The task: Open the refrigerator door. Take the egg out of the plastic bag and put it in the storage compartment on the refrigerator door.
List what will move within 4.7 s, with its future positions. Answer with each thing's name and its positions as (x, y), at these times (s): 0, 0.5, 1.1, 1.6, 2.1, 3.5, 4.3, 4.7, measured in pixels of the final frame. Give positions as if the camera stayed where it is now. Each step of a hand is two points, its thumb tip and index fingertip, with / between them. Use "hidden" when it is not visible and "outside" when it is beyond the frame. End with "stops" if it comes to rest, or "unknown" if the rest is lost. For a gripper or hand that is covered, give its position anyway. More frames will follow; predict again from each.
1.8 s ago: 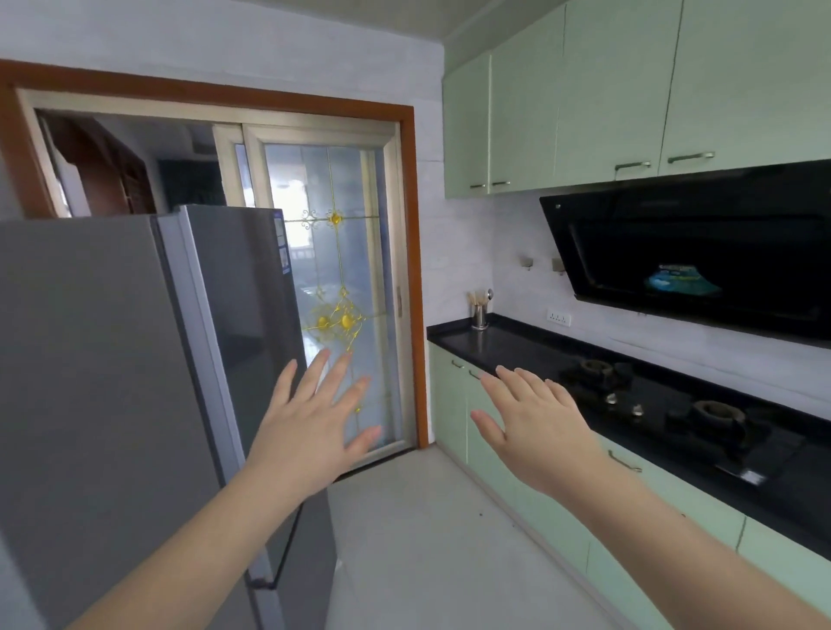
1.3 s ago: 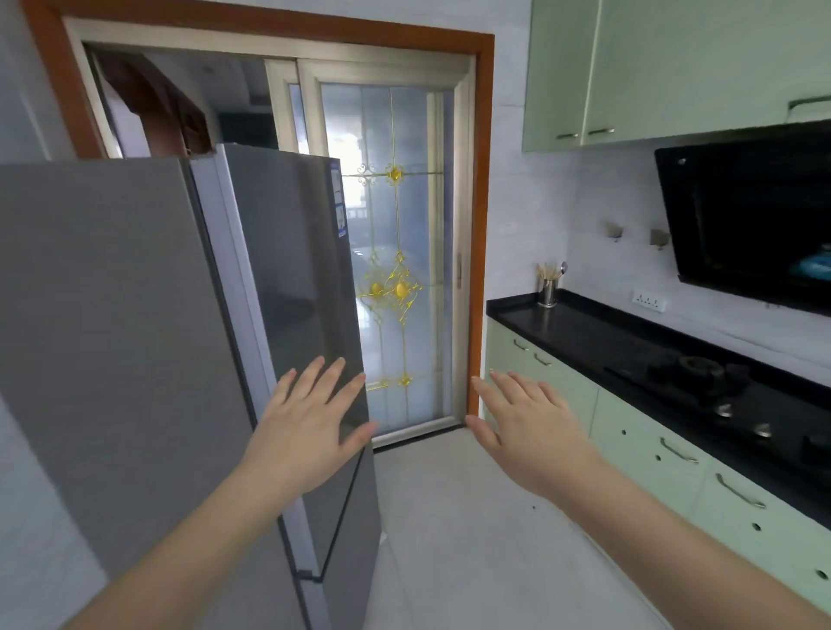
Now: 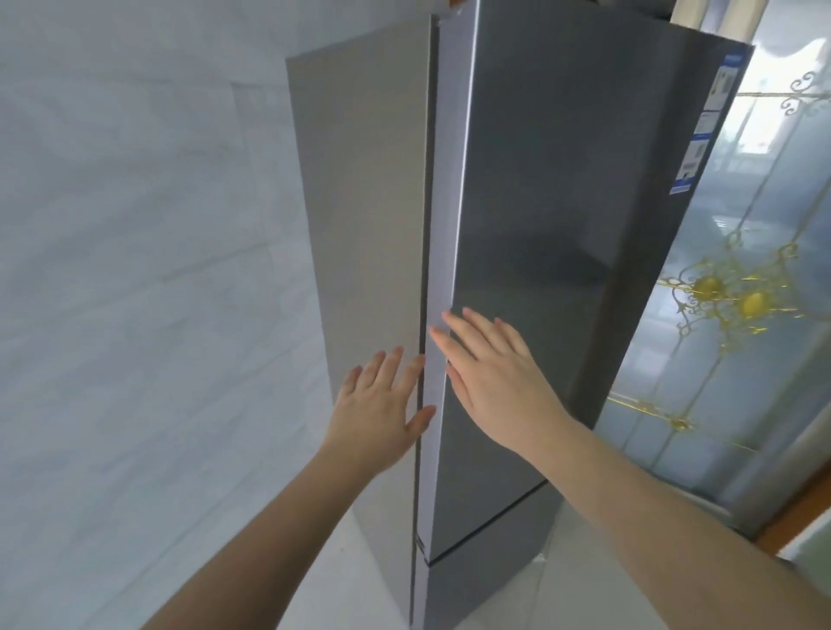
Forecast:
gray upper refrigerator door: (552, 273) (548, 264) (562, 269) (599, 319) (813, 408) (811, 320) (779, 297) (787, 298)
left hand: (434, 400)/(419, 349) (454, 409)/(434, 381) (458, 404)/(441, 405) (549, 484)/(517, 490) (727, 553)/(641, 544) (774, 367)/(779, 343) (785, 366)/(800, 330) (805, 361)/(808, 328)
right hand: (450, 365)/(437, 327) (446, 350)/(452, 328) (461, 358)/(462, 335) (578, 439)/(592, 421) outside outside outside outside

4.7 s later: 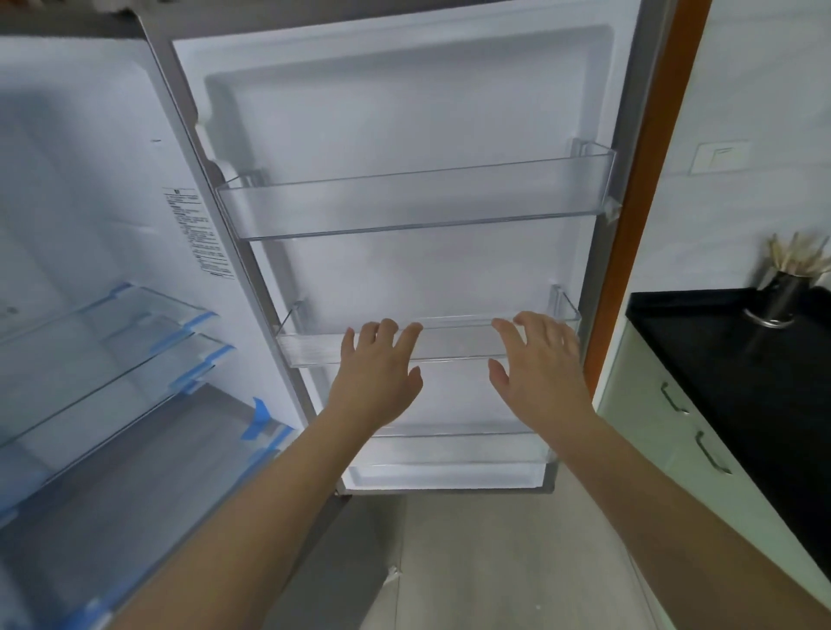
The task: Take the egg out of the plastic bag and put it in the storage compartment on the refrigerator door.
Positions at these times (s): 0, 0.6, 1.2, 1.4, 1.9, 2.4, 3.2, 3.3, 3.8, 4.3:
left hand: (414, 367)/(412, 325) (409, 381)/(411, 333) (452, 477)/(464, 419) (543, 559)/(560, 491) unknown
right hand: (493, 361)/(500, 327) (482, 375)/(499, 333) (520, 500)/(558, 452) (614, 628)/(668, 569) unknown

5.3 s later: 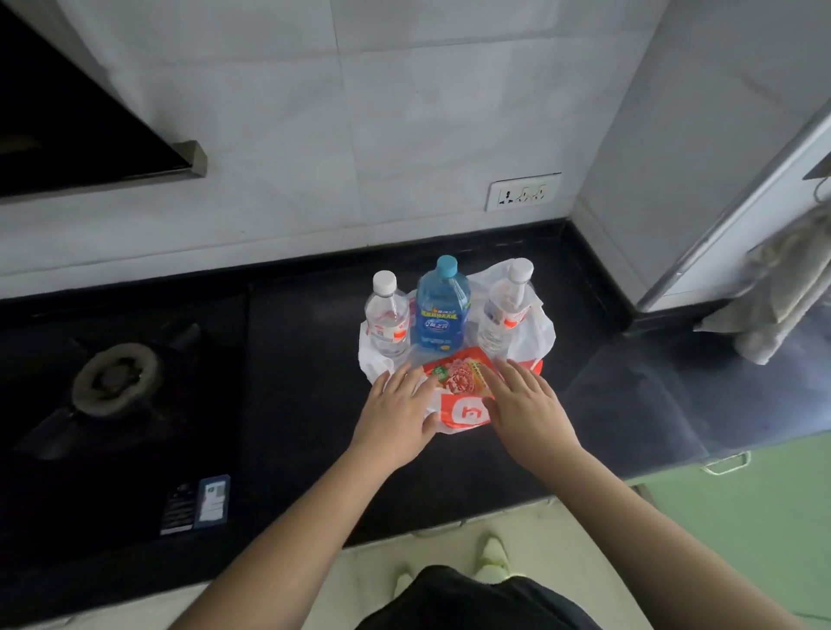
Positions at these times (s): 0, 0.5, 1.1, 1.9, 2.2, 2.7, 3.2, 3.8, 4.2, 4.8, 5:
light brown egg: hidden hidden (466, 405) (470, 411) (464, 408) (448, 379) (408, 437) outside outside hidden hidden
light brown egg: hidden hidden (485, 401) (485, 402) (494, 393) (504, 369) (471, 393) (368, 571) outside hidden hidden
left hand: (439, 408)/(436, 369) (447, 417)/(442, 415) (458, 401)/(447, 399) (480, 421)/(464, 396) (478, 419)/(458, 394) (466, 373)/(449, 367) (392, 427)/(405, 416) outside outside unknown
right hand: (480, 399)/(481, 363) (479, 398)/(471, 376) (497, 406)/(479, 375) (486, 411)/(479, 401) (485, 406)/(489, 388) (498, 369)/(496, 362) (477, 389)/(458, 376) (370, 554)/(335, 553) outside unknown

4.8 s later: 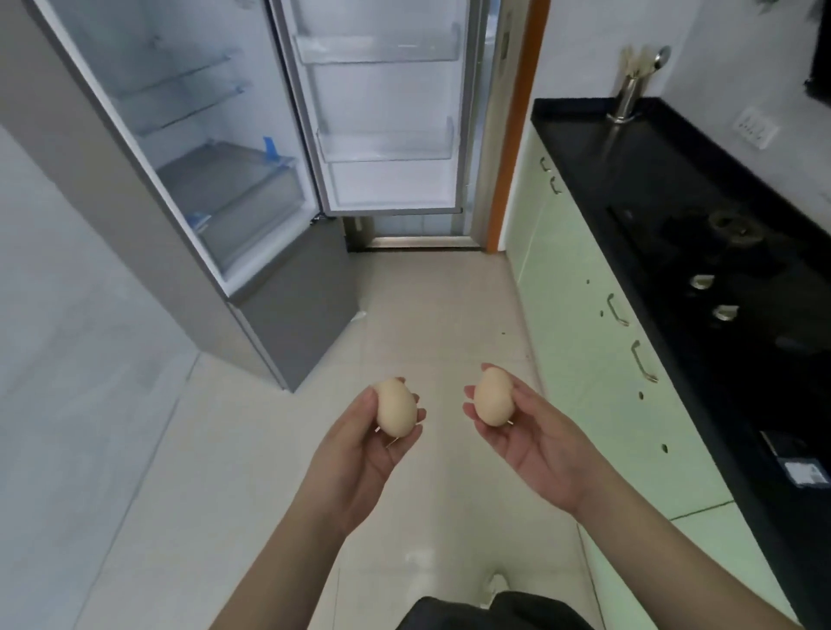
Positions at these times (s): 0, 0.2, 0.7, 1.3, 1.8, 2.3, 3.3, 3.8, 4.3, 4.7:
light brown egg: (395, 408) (385, 369) (405, 268) (316, 168) (345, 107) (356, 68) (344, 9) (361, 43) (365, 55) (364, 52)
light brown egg: (493, 396) (466, 351) (457, 259) (364, 155) (384, 113) (398, 75) (392, 3) (385, 36) (383, 43) (386, 46)
left hand: (375, 390)/(403, 383) (366, 351)/(393, 347) (388, 253)/(409, 257) (302, 155)/(321, 160) (335, 95)/(351, 102) (347, 57)/(359, 63) (352, 15)/outside (360, 50)/(370, 38) (359, 59)/(376, 53) (356, 60)/(371, 46)
right hand: (507, 388)/(482, 370) (475, 334)/(453, 328) (466, 250)/(444, 244) (371, 146)/(358, 146) (390, 103)/(379, 104) (404, 66)/(392, 67) outside (377, 39)/(379, 32) (371, 45)/(380, 43) (379, 47)/(383, 41)

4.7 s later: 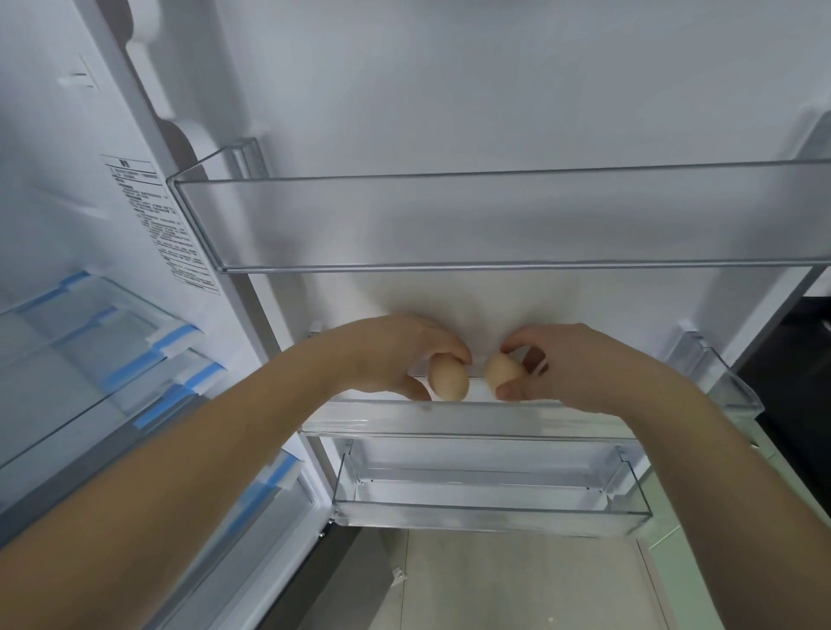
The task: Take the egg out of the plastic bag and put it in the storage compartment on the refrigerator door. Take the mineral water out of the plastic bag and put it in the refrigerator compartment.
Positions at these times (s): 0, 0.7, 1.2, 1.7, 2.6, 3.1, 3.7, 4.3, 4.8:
left hand: (428, 399)/(464, 358) (444, 369)/(443, 338) (446, 397)/(414, 351) (443, 498)/(415, 390) outside unknown
right hand: (492, 392)/(494, 350) (511, 362)/(505, 327) (520, 383)/(513, 349) (517, 477)/(530, 414) outside unknown

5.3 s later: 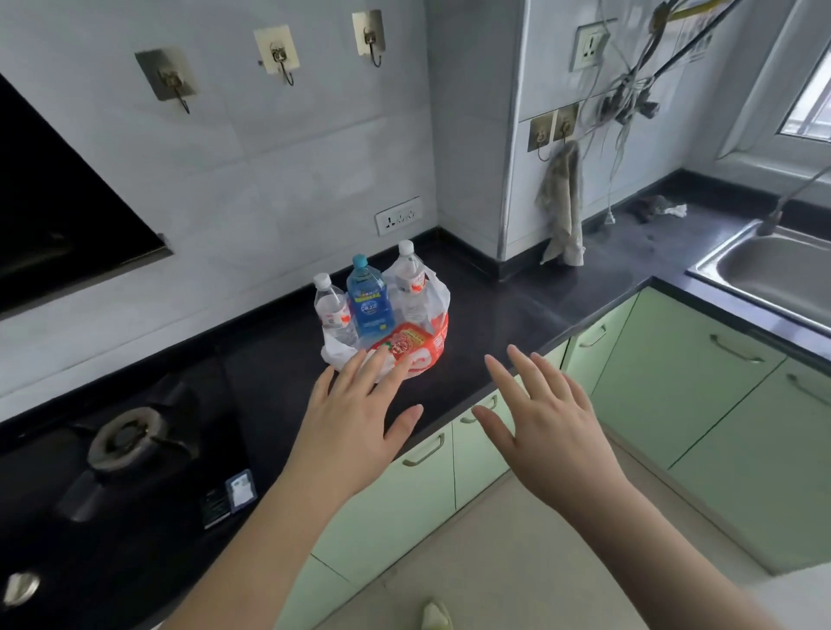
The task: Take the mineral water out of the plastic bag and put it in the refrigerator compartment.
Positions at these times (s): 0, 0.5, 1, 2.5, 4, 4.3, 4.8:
clear water bottle with white cap: (334, 312) (334, 312) (334, 312) (334, 311) (268, 305) (233, 334) (195, 363)
clear water bottle with white cap: (409, 283) (409, 283) (409, 283) (411, 274) (377, 261) (355, 273) (323, 268)
left hand: (416, 406)/(406, 354) (358, 336)/(348, 310) (358, 343)/(342, 310) (356, 310)/(327, 313) (281, 297)/(296, 300) (230, 324)/(266, 333) (230, 350)/(239, 346)
right hand: (477, 403)/(489, 356) (397, 320)/(409, 281) (385, 318)/(390, 286) (402, 291)/(409, 276) (376, 244)/(363, 277) (359, 249)/(336, 284) (331, 257)/(301, 291)

